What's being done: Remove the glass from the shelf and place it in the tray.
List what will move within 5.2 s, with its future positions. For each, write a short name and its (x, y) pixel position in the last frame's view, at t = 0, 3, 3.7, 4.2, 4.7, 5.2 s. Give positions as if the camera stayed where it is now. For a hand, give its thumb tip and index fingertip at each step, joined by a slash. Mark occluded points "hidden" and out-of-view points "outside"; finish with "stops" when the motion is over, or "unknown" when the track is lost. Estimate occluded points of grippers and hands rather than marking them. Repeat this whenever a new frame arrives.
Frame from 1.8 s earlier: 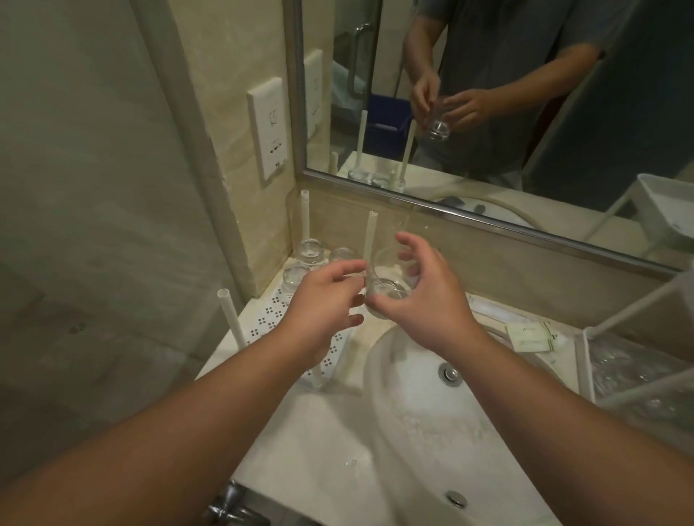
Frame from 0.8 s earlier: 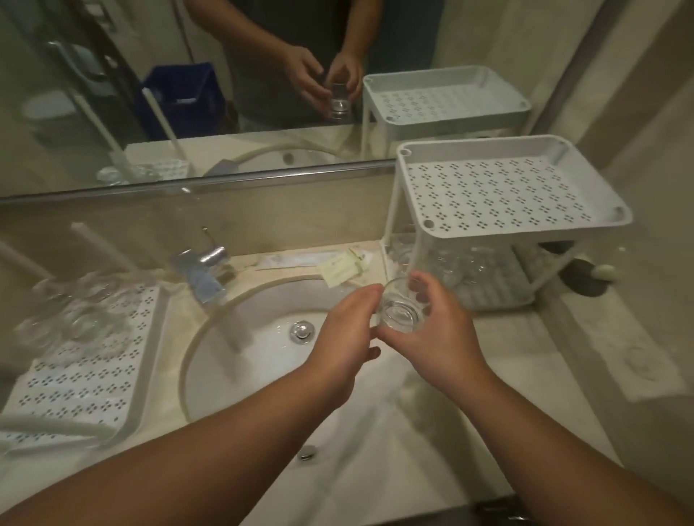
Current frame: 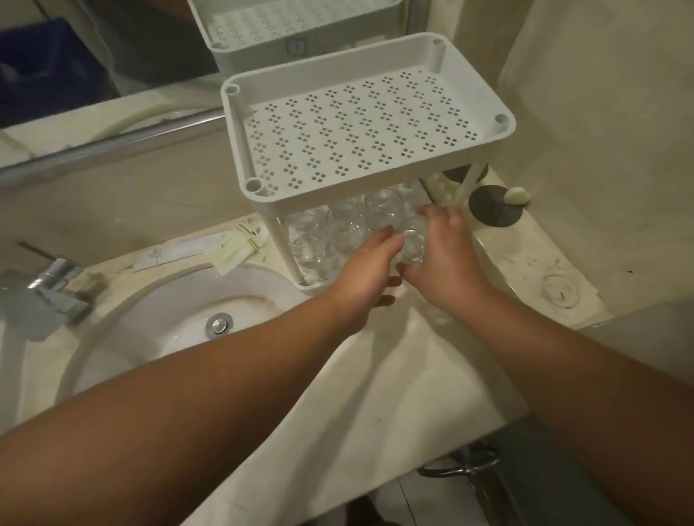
left hand: (400, 235)/(396, 222) (377, 256)/(368, 218) (219, 329)/(232, 281) outside outside outside
right hand: (398, 267)/(418, 210) (412, 198)/(406, 173) (281, 301)/(276, 267) outside outside outside

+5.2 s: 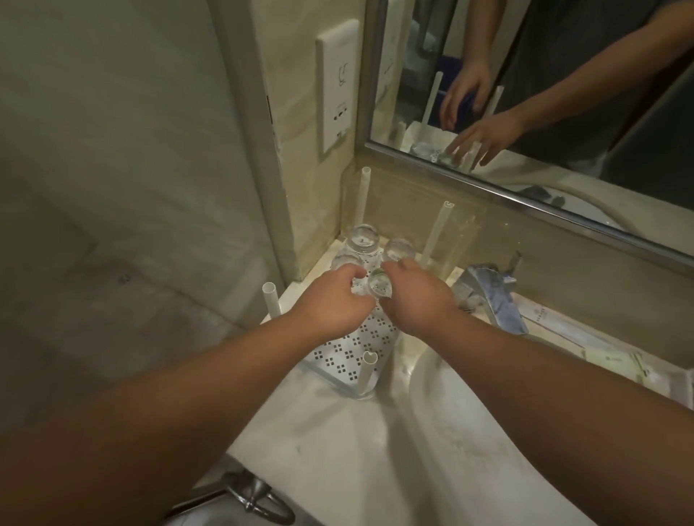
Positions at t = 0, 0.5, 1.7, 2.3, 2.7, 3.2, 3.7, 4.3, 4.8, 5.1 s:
clear drinking glass: (377, 286) (366, 296) (375, 275) (380, 261) (402, 264) (464, 287) (647, 387) outside outside outside
left hand: (368, 295)/(366, 268) (362, 302)/(360, 277) (344, 281)/(386, 324) (358, 227)/(397, 281) (400, 226)/(406, 255) (503, 307)/(455, 249) outside/(631, 342) outside outside outside
right hand: (380, 294)/(383, 261) (366, 306)/(375, 276) (363, 286)/(366, 243) (377, 286)/(381, 233) (395, 304)/(422, 255) (430, 325)/(501, 251) (599, 409)/(676, 352) outside outside outside

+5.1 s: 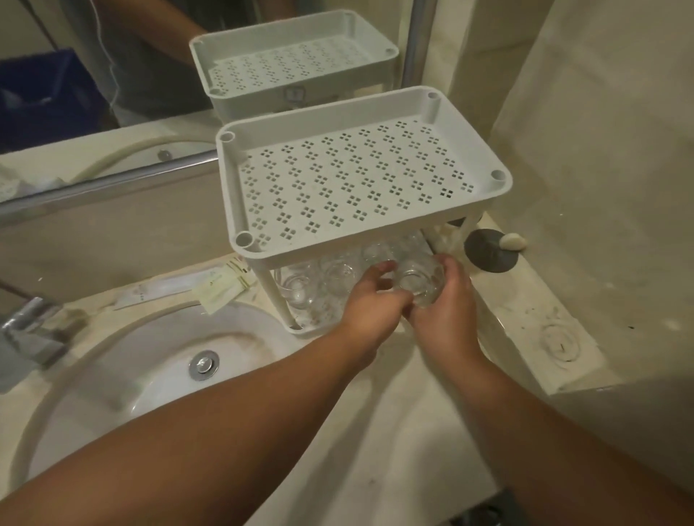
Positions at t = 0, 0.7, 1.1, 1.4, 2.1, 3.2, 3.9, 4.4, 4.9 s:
clear drinking glass: (416, 278) (416, 270) (415, 266) (412, 265) (411, 265) (336, 309) hidden hidden hidden
left hand: (409, 296)/(399, 264) (413, 296)/(399, 257) (417, 290)/(401, 254) (410, 291)/(399, 252) (415, 287)/(400, 250) (117, 386)/(119, 344) outside outside outside
right hand: (395, 302)/(431, 258) (410, 300)/(435, 253) (419, 291)/(435, 250) (432, 251)/(435, 253) (440, 250)/(436, 251) (178, 410)/(189, 357) outside outside outside

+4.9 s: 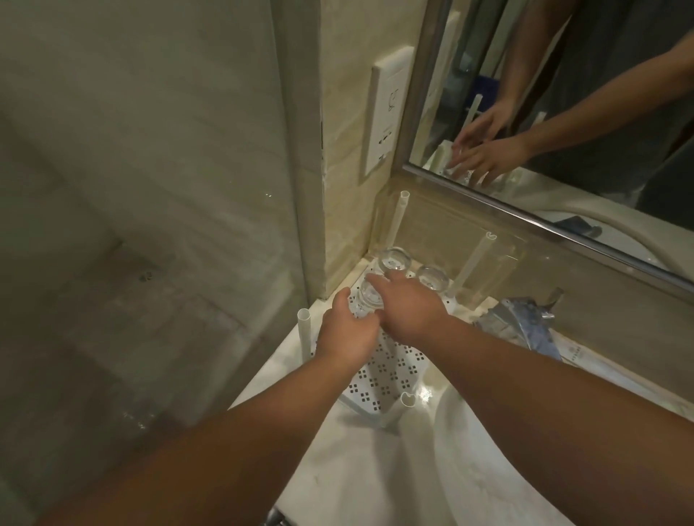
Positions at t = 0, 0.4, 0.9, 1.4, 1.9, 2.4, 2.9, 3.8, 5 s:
clear drinking glass: (367, 298) (358, 305) (373, 301) (382, 287) (396, 273) (465, 268) (614, 303) outside outside
left hand: (373, 308)/(347, 281) (364, 311)/(342, 292) (362, 332)/(367, 329) (351, 300)/(401, 335) (365, 242)/(410, 301) (497, 252)/(453, 246) (680, 352)/(600, 241) outside outside
right hand: (380, 308)/(369, 272) (359, 314)/(364, 289) (362, 308)/(364, 284) (369, 300)/(363, 259) (393, 309)/(396, 261) (431, 312)/(502, 225) (544, 333)/(653, 246) outside outside

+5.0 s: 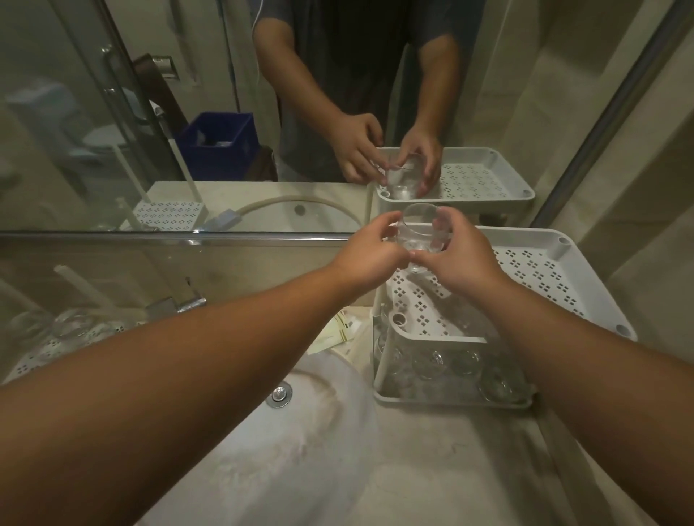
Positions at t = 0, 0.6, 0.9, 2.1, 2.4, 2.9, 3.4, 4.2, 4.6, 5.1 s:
clear drinking glass: (76, 325) (76, 325) (76, 325) (76, 325) (76, 325) (69, 330) (84, 329) (14, 335) outside outside
left hand: (401, 260)/(399, 213) (406, 257)/(398, 206) (384, 264)/(378, 219) outside/(12, 276) outside outside outside outside outside outside
right hand: (403, 250)/(436, 206) (405, 249)/(440, 197) (407, 250)/(439, 194) (53, 346)/(35, 294) (14, 354)/(7, 314) (36, 356)/(38, 314) (45, 346)/(59, 316) outside outside outside

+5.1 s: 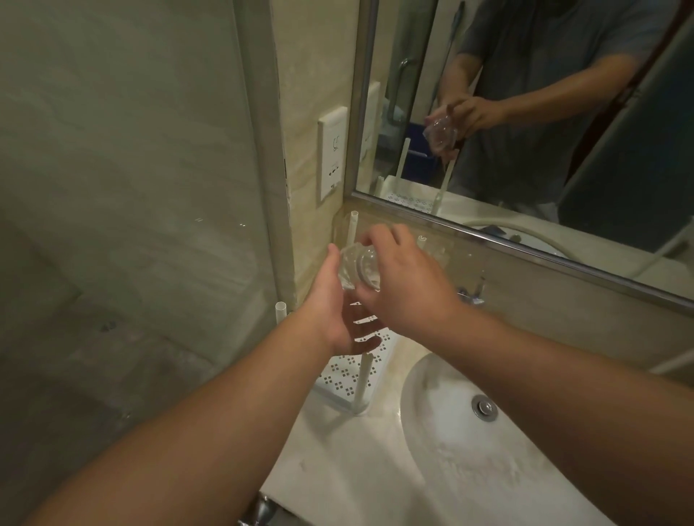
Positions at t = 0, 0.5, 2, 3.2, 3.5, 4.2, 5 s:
clear drinking glass: (360, 268) (378, 254) outside outside outside outside outside
left hand: (338, 242)/(384, 293) (386, 223)/(381, 249) outside outside outside outside outside
right hand: (356, 279)/(364, 245) (371, 282)/(396, 216) (686, 341)/outside outside outside outside outside

